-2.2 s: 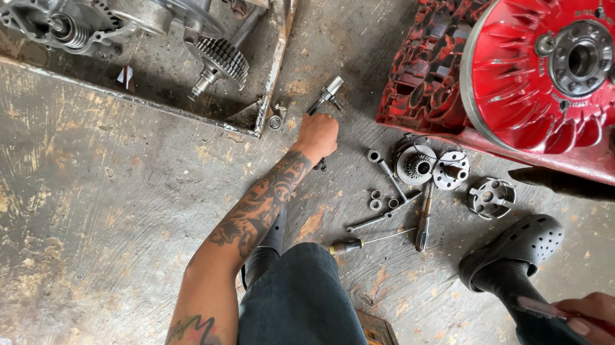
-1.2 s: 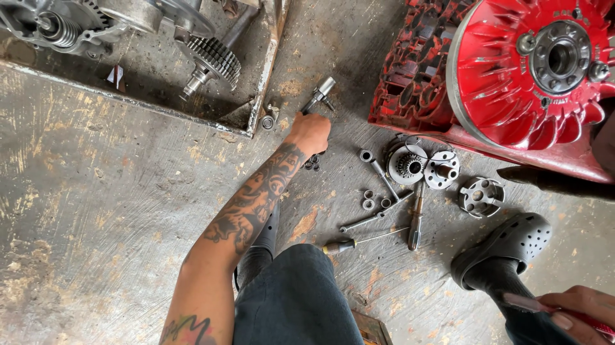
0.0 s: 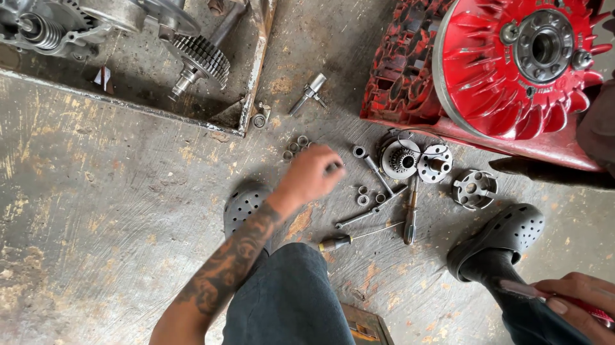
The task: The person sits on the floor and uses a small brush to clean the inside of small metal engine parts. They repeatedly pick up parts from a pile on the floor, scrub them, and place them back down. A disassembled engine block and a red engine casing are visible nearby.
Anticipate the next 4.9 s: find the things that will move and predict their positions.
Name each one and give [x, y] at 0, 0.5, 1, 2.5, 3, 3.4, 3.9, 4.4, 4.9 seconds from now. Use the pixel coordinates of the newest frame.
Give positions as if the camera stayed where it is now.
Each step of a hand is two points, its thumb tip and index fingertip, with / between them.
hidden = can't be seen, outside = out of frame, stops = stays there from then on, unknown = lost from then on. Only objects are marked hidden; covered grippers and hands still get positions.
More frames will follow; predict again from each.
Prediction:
red-handled toothbrush: [550, 298] [559, 301] [558, 291] hidden [541, 28] outside outside outside outside
small silver metal bushing: [362, 190] hidden hidden hidden hidden hidden outside outside outside
left hand: [344, 171]/[340, 172] [353, 195]/[367, 186] [354, 191]/[358, 191] [343, 211]/[342, 191] unknown
right hand: [553, 301]/[535, 292] [559, 302]/[542, 292] [558, 295]/[542, 282] [489, 77]/[466, 63] [560, 142]/[591, 111] [493, 170]/[540, 114] outside outside outside

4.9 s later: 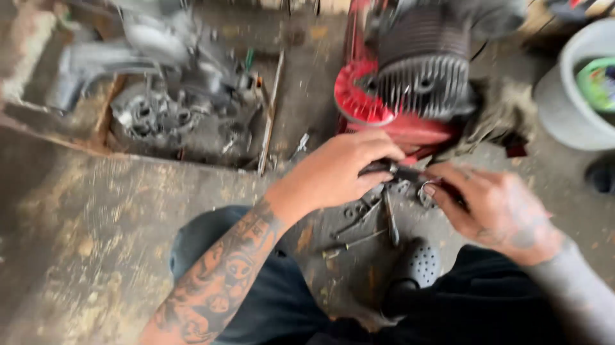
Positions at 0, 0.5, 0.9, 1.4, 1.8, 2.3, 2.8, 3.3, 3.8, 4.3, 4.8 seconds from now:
red-handled toothbrush: [434, 182] [431, 172] [424, 165] [435, 166] [447, 241] [324, 182] [312, 184] [314, 184] [319, 185] [322, 195] [321, 194]
small silver metal bushing: [392, 168] [383, 167] [382, 162] [370, 142] [204, 190] hidden hidden hidden hidden hidden hidden
small dark coil spring: [295, 184] [295, 184] [295, 184] [295, 184] [295, 184] [295, 184] [297, 183] [300, 183] [305, 188] [309, 199] [309, 199]
left hand: [384, 180]/[399, 160] [379, 179]/[383, 157] [377, 176]/[382, 157] [369, 150]/[370, 135] [205, 199]/[216, 183] [267, 224]/[271, 234] [270, 234]/[272, 244] stops
right hand: [435, 188]/[431, 174] [424, 171]/[426, 164] [426, 171]/[421, 160] [437, 170]/[434, 163] [439, 256]/[442, 256] [314, 188]/[317, 186] [306, 188]/[309, 184] [307, 187]/[312, 187] [313, 190]/[317, 191] [315, 201]/[321, 203] [313, 201]/[320, 204]

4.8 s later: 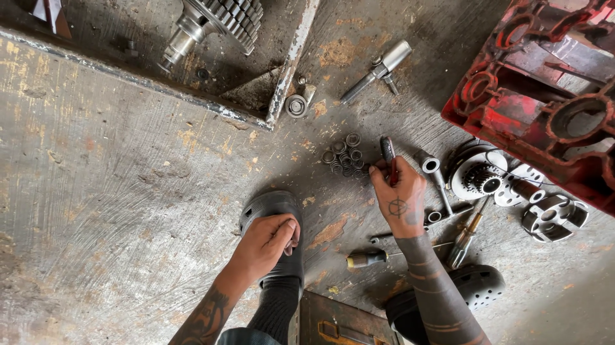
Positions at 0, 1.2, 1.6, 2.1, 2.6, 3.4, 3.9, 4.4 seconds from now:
red-handled toothbrush: [390, 163] [394, 166] [395, 165] [404, 182] [437, 233] [479, 258] outside hidden
small silver metal bushing: hidden hidden hidden [296, 240] [261, 249] [157, 278] hidden hidden
small dark coil spring: [367, 169] [367, 169] [369, 170] [376, 160] stops
left hand: [290, 222]/[298, 242] [293, 222]/[298, 243] [294, 223]/[299, 244] [300, 232]/[305, 238] [286, 228]/[289, 220] [136, 312]/[138, 273] unknown
right hand: [371, 169]/[383, 181] [373, 169]/[386, 180] [374, 169]/[384, 178] [383, 179]/[386, 177] [425, 236]/[426, 237] [472, 266]/[469, 258] unknown

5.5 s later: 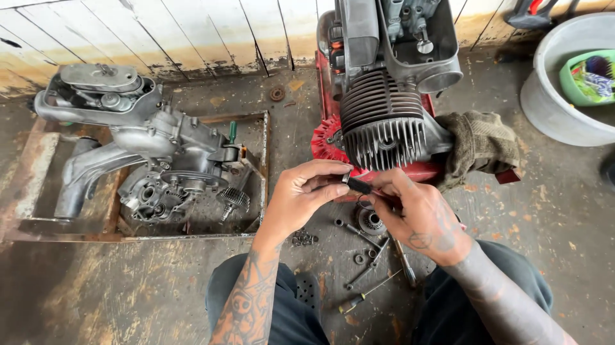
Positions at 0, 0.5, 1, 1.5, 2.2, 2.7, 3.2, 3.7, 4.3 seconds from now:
red-handled toothbrush: [382, 195] [382, 198] [378, 196] [391, 208] [379, 200] stops
small silver metal bushing: [346, 178] [342, 188] [336, 186] [345, 187] [338, 192] [339, 194] [344, 192] [344, 194] [337, 187]
left hand: [349, 193]/[347, 171] [343, 201]/[342, 178] [335, 201]/[335, 180] [342, 194]/[346, 174] [347, 205]/[336, 168] [343, 206]/[327, 162] [343, 204]/[321, 170] [347, 207]/[331, 167] [331, 192]/[332, 176]
right hand: [376, 203]/[374, 183] [373, 198]/[372, 190] [374, 201]/[374, 189] [386, 190]/[370, 195] [367, 202]/[365, 196] [369, 202]/[367, 196] [376, 196]/[375, 191] [376, 195]/[374, 192] [372, 199]/[370, 193]

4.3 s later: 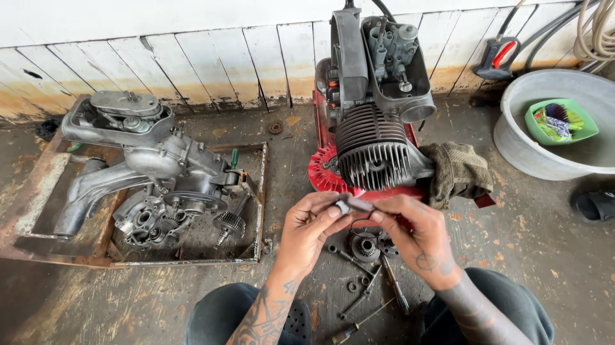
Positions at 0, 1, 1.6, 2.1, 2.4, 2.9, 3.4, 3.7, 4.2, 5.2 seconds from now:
red-handled toothbrush: [384, 213] [383, 214] [377, 220] [377, 221] [380, 218] [378, 222] [380, 222] [386, 217] [389, 213] [400, 209]
left hand: [337, 210]/[337, 195] [335, 216]/[338, 197] [338, 218]/[339, 199] [344, 216]/[340, 197] [346, 219]/[343, 198] stops
right hand: [376, 215]/[374, 210] [375, 221]/[375, 210] [367, 225]/[366, 213] [363, 221]/[364, 216] [370, 217]/[369, 214] [366, 223]/[369, 218] [368, 223]/[370, 217] [373, 218]/[373, 211] [376, 216]/[376, 208] [389, 212]/[387, 206]

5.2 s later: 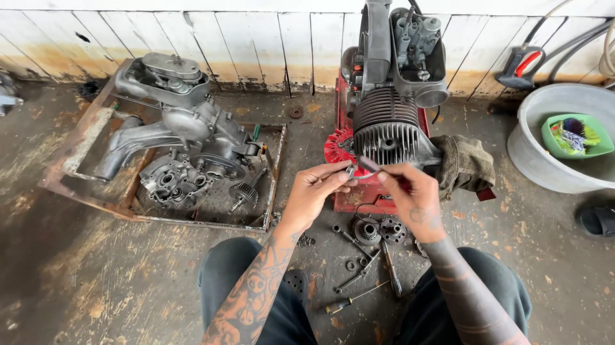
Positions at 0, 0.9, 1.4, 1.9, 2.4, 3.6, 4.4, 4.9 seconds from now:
red-handled toothbrush: [389, 174] [405, 197] [354, 261] [313, 245] [308, 245] [321, 234] stops
small silver metal bushing: [350, 170] [349, 197] [283, 221] [303, 249] [298, 254] [311, 233] stops
left hand: [347, 176]/[349, 162] [344, 205]/[353, 189] [278, 222]/[282, 223] [298, 245]/[301, 251] [293, 255]/[299, 260] [334, 158]/[334, 140] [345, 140]/[344, 128] [347, 140]/[348, 124]
right hand: [380, 175]/[379, 171] [402, 200]/[398, 192] [350, 268]/[347, 257] [303, 253]/[304, 249] [297, 251]/[298, 249] [310, 234]/[310, 232] [315, 238]/[317, 241] [313, 236]/[315, 240]

